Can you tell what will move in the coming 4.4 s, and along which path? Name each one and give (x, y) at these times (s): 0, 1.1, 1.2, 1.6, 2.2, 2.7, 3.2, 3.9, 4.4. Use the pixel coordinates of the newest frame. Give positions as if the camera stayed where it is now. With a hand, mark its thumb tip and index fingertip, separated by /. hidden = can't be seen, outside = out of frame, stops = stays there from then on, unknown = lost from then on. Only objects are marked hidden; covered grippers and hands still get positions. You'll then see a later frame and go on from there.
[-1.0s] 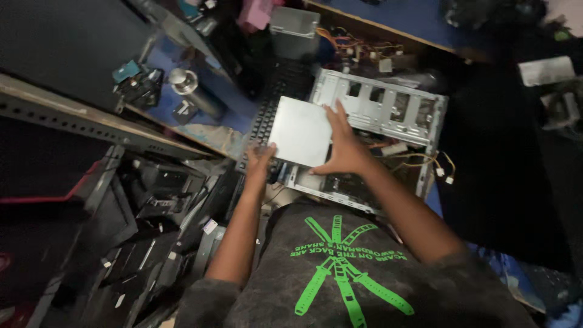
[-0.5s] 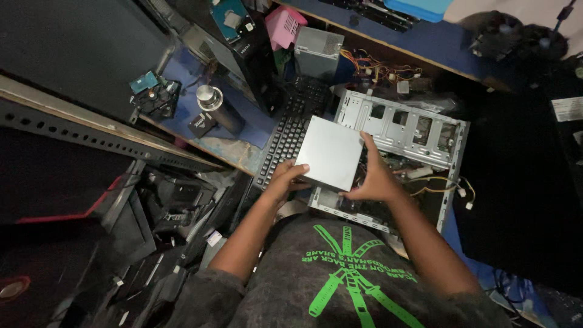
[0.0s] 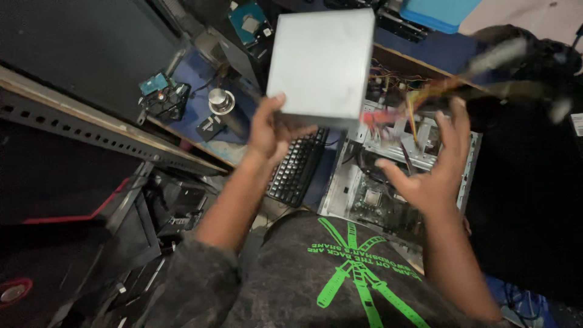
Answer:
grey metal power supply with cables: (321, 68) outside outside outside (225, 26) stops
yellow-handled screwdriver: hidden (451, 273) (451, 273) (451, 273) (451, 273) (451, 273) (451, 273) (461, 265) (519, 290)
left hand: (279, 96)/(297, 90) outside outside outside (278, 120)/(272, 118) (360, 177)/(361, 168) (372, 195)/(368, 188) stops
right hand: (379, 161)/(439, 115) (385, 229)/(390, 217) (386, 229)/(390, 218) (382, 227)/(387, 214) (396, 217)/(400, 210) (427, 221)/(427, 216) (415, 215)/(415, 210) (449, 275)/(474, 279) (519, 297)/(532, 303)

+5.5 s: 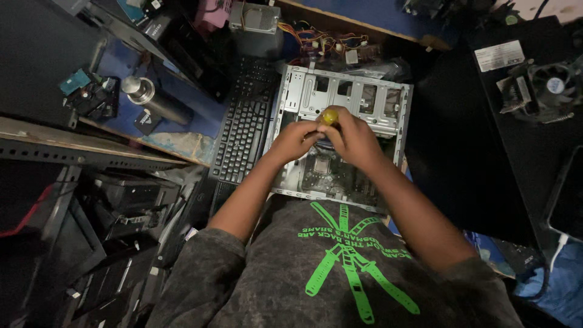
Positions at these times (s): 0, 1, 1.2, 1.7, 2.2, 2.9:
yellow-handled screwdriver: (329, 118) (319, 122) (318, 124) (318, 122) (322, 117) (306, 125)
right hand: (322, 128)/(328, 112) (312, 131)/(317, 116) (312, 133)/(317, 116) (313, 133)/(317, 115) (314, 125)/(323, 109) (339, 154)/(351, 120)

